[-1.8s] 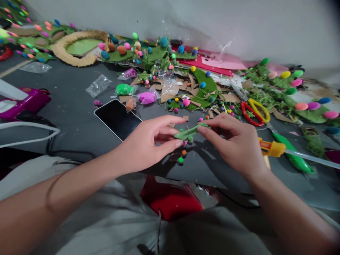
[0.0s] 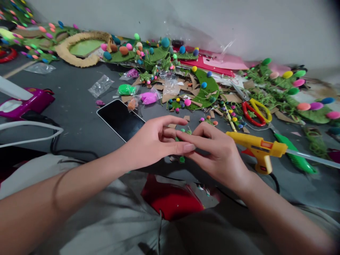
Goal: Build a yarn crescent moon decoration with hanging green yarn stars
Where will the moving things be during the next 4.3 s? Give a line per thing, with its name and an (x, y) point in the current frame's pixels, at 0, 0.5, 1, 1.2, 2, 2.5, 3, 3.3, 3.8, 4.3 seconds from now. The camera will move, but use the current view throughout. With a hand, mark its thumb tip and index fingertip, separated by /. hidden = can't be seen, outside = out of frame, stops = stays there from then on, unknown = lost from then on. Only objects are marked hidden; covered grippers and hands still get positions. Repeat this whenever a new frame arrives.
green clay lump: (186, 136) (188, 132) (184, 141) (189, 131) (187, 136) (189, 128) (190, 129) (183, 138) (184, 136) (186, 133)
left hand: (194, 149)/(190, 125) (183, 143)/(189, 123) (192, 148)/(191, 129) (187, 142)/(187, 123) (189, 155)/(188, 109) (183, 148)/(185, 108) (186, 144)/(187, 117) (190, 147)/(191, 121) (188, 152)/(192, 120) (192, 143)/(189, 123)
right hand: (186, 147)/(176, 133) (201, 131)/(198, 128) (189, 143)/(183, 141) (201, 128)/(199, 124) (188, 142)/(185, 124) (198, 129)/(199, 117) (200, 125)/(201, 123) (187, 141)/(181, 135) (186, 142)/(181, 131) (189, 135)/(186, 125)

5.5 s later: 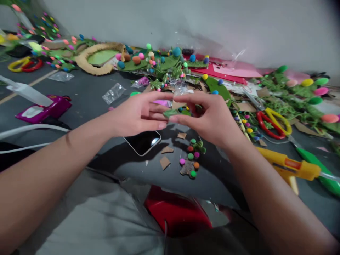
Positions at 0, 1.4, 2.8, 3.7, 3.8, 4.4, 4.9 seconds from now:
green clay lump: (171, 113) (176, 114) hidden hidden hidden hidden (161, 100)
left hand: (168, 127)/(177, 99) (175, 126)/(176, 106) (179, 119)/(180, 114) (149, 87)/(147, 88) (143, 86)/(145, 84) (162, 98)/(161, 91) (161, 103)/(166, 88)
right hand: (171, 120)/(172, 104) (185, 112)/(186, 109) (171, 129)/(169, 126) (181, 115)/(184, 109) (182, 114)/(185, 112) (187, 109)/(188, 116) (195, 102)/(190, 110)

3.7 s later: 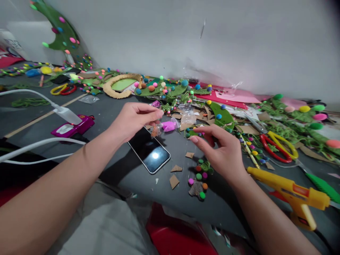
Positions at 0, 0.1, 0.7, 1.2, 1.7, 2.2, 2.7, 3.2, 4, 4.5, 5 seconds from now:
left hand: (165, 114)/(163, 113) (160, 112)/(160, 110) (173, 120)/(172, 114) (172, 124)/(177, 112) (191, 148)/(194, 140) (187, 164)/(182, 159) (191, 149)/(188, 154) (189, 137)/(186, 146) (179, 133)/(182, 139) (181, 140)/(183, 143) (185, 141)/(187, 145)
right hand: (191, 138)/(194, 132) (192, 137)/(194, 134) (196, 133)/(197, 138) (204, 127)/(198, 133) (218, 124)/(212, 119) (209, 127)/(203, 124) (208, 128)/(201, 126) (189, 153)/(192, 143) (193, 140)/(188, 134) (195, 140)/(188, 141) (189, 148)/(191, 144)

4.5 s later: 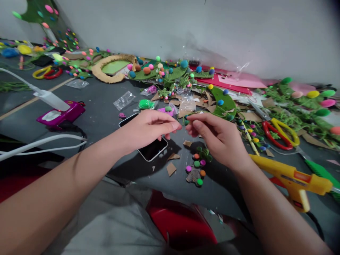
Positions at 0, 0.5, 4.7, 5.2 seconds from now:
yellow hot glue gun: (294, 179) (294, 179) hidden (268, 204)
right hand: (193, 126)/(186, 127) (187, 134)/(189, 131) unknown

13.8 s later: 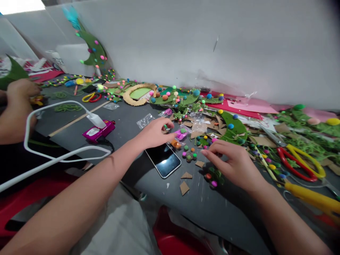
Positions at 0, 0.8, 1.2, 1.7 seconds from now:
green clay lump: (183, 131) (203, 146) stops
left hand: (178, 135)/(174, 130) (206, 150)/(206, 146) (209, 148)/(208, 144) (200, 151)/(206, 145)
right hand: (204, 153)/(210, 162) (206, 154)/(202, 139) (208, 153)/(202, 151) (216, 150)/(216, 151)

